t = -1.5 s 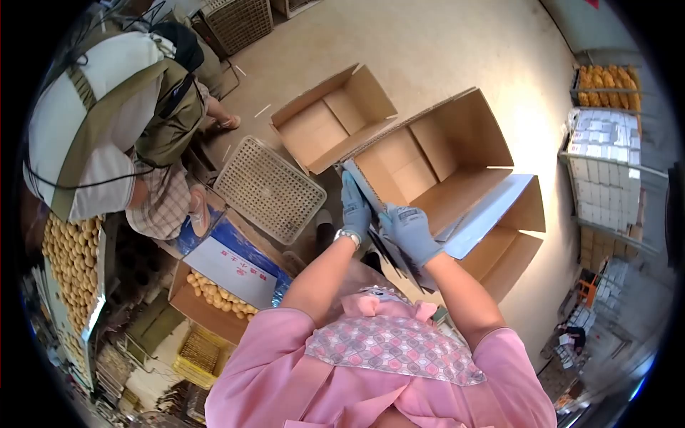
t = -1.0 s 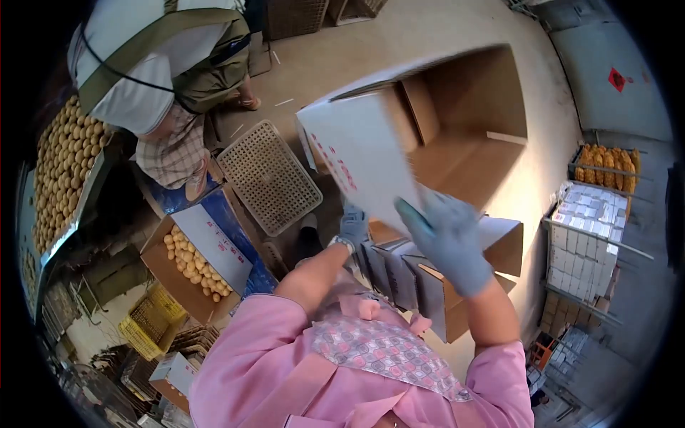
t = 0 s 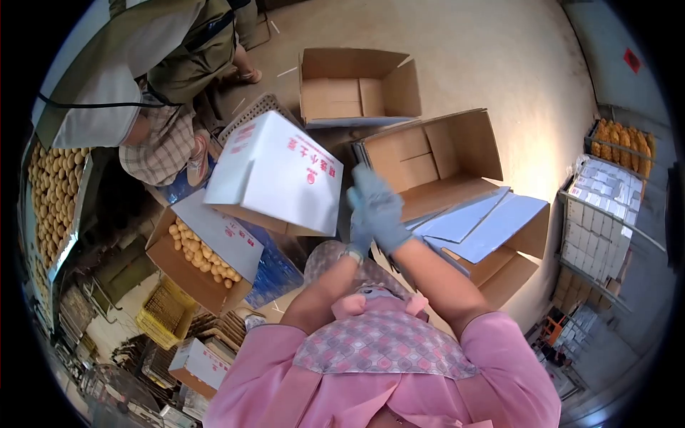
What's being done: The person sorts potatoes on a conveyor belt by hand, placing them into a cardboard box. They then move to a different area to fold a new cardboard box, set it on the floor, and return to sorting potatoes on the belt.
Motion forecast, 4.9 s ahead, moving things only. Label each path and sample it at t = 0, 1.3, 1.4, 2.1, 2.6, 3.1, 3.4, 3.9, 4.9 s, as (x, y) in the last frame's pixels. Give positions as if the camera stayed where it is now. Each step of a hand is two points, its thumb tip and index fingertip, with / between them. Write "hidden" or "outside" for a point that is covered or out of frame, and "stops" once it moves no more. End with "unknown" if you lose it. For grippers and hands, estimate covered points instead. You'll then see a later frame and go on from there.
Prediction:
white cardboard box with red print: (276, 173) (274, 155) (278, 162) (310, 145) stops
white cardboard box with red print: (430, 163) (392, 41) (380, 53) (391, 75) (463, 42) stops
white cardboard box with red print: hidden (394, 158) (394, 158) (394, 158) (392, 150) (377, 148) (349, 150) (301, 225) (336, 215)
left hand: (370, 209)/(367, 196) (309, 206)/(311, 196) (310, 216)/(313, 204) (356, 183)/(366, 183) (359, 176)/(355, 176) (357, 179)/(359, 178) (368, 239)/(364, 226) (352, 271)/(352, 258) (348, 244)/(318, 248)
right hand: (349, 199)/(356, 180) (413, 101)/(408, 89) (403, 113)/(397, 108) (362, 185)/(371, 185) (375, 192)/(380, 189) (427, 217)/(419, 204) (407, 271)/(390, 242) (392, 357)/(386, 353) (515, 308)/(513, 308)

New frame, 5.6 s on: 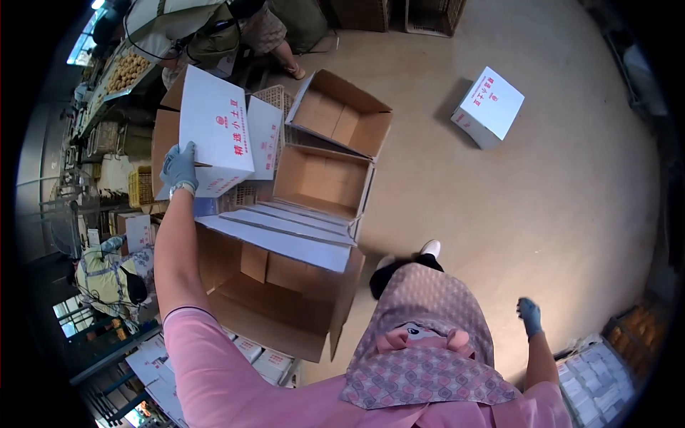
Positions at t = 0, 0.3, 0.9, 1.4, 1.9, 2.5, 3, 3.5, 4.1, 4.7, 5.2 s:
white cardboard box with red print: (488, 107) (488, 107) (488, 101) (468, 76) (364, 71) (341, 104) (352, 57) (346, 58) stops
white cardboard box with red print: (205, 134) (208, 150) (233, 135) stops
white cardboard box with red print: (321, 184) (321, 184) (321, 184) (321, 184) (321, 184) (333, 178) (341, 164) (341, 165) (349, 170) (365, 152) (326, 154)
left hand: (191, 143)/(181, 146) (209, 129)/(199, 137) (329, 103)/(313, 90) (391, 133)/(380, 126) (389, 161)/(376, 164) (368, 187)/(371, 185) (382, 164)/(383, 162) (389, 172)/(387, 167) (376, 183)/(377, 178) (434, 216)/(437, 212) (532, 270)/(532, 260)
right hand: (520, 304)/(516, 302) (534, 220)/(530, 219) (503, 115)/(506, 123) (482, 87)/(480, 88) (380, 86)/(378, 82) (366, 79)/(367, 78) (377, 47)/(379, 48) (357, 130)/(347, 121) (362, 140)/(361, 138) (412, 132)/(410, 129) (419, 181)/(415, 177)

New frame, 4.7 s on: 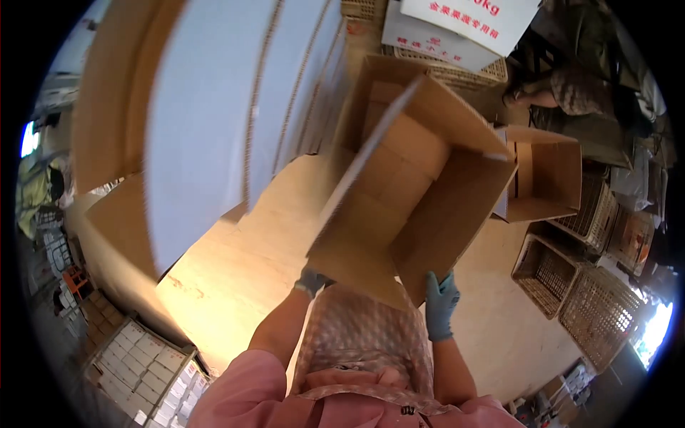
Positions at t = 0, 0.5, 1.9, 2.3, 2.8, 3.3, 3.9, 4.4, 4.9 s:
white cardboard box with red print: (412, 187) (417, 124) hidden hidden hidden hidden hidden hidden hidden
left hand: (315, 255)/(321, 255) (266, 367)/(275, 364) (118, 66)/(124, 67) unknown
right hand: (432, 273)/(436, 268) (361, 253)/(366, 247) (219, 53)/(225, 56) outside/(254, 0) outside unknown

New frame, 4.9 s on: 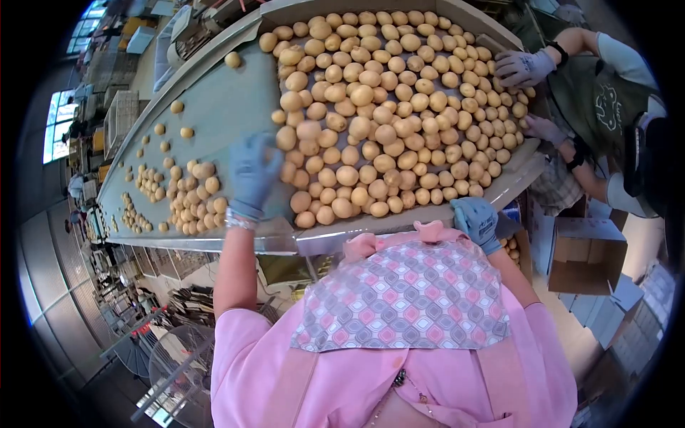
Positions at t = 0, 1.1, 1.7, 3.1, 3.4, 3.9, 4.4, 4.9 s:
blemished yellow potato: hidden (278, 172) hidden (179, 169) (232, 163) (216, 215) (200, 318) hidden
left hand: (277, 154)/(270, 140) (270, 160)/(275, 152) (291, 117)/(289, 116) (187, 163)/(178, 141) (204, 167)/(225, 138) (202, 218)/(219, 204) (190, 317)/(191, 314) (180, 296)/(178, 294)
right hand: (457, 210)/(456, 204) (362, 151)/(358, 138) (317, 79)/(316, 74) (352, 39)/(355, 36) (345, 88)/(341, 85) outside (242, 99)/(240, 92) (297, 64)/(291, 43)

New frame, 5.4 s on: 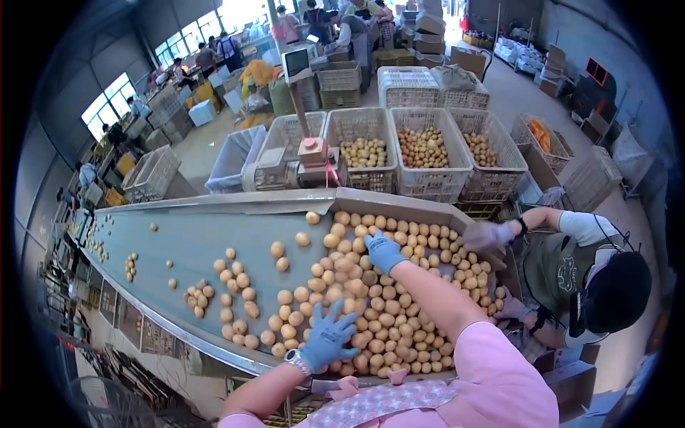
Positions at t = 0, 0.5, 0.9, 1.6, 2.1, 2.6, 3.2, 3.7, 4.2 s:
left hand: (355, 352)/(353, 330) (327, 300)/(320, 280) (313, 329)/(338, 316) (226, 388)/(227, 380) (298, 298)/(299, 285) (325, 317)/(333, 308) (311, 276)/(314, 259) (312, 339)/(313, 326) (327, 345)/(332, 331)
right hand: (372, 249)/(366, 242) (378, 260)/(370, 239) (339, 346)/(326, 317) (388, 355)/(383, 333) (408, 344)/(408, 331) (338, 335)/(330, 314) (352, 296)/(358, 272) (413, 278)/(422, 265) (420, 293)/(409, 277)

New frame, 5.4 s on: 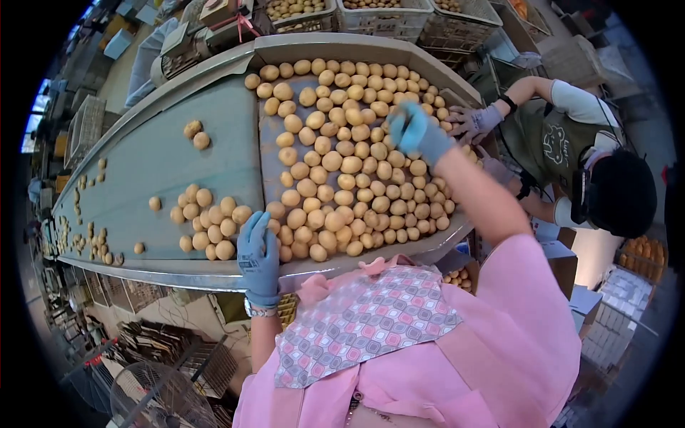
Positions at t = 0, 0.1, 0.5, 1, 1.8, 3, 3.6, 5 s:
dark brown potato: (399, 118) (446, 32) hidden hidden hidden hidden hidden hidden
yellow potato: hidden hidden hidden hidden hidden hidden (361, 193) (252, 241)
left hand: (270, 232)/(266, 216) (275, 234)/(274, 216) (171, 220)/(167, 204) (304, 221)/(304, 204) (205, 313)/(207, 312) (398, 188)/(406, 180) (371, 200)/(376, 192) (248, 229)/(266, 205)
right hand: (404, 93)/(399, 101) (455, 36)/(438, 36) (417, 147)/(414, 137) (422, 106)/(421, 95) (426, 146)/(420, 125) (407, 210)/(407, 189) (410, 149)/(411, 140) (316, 141)/(317, 127)

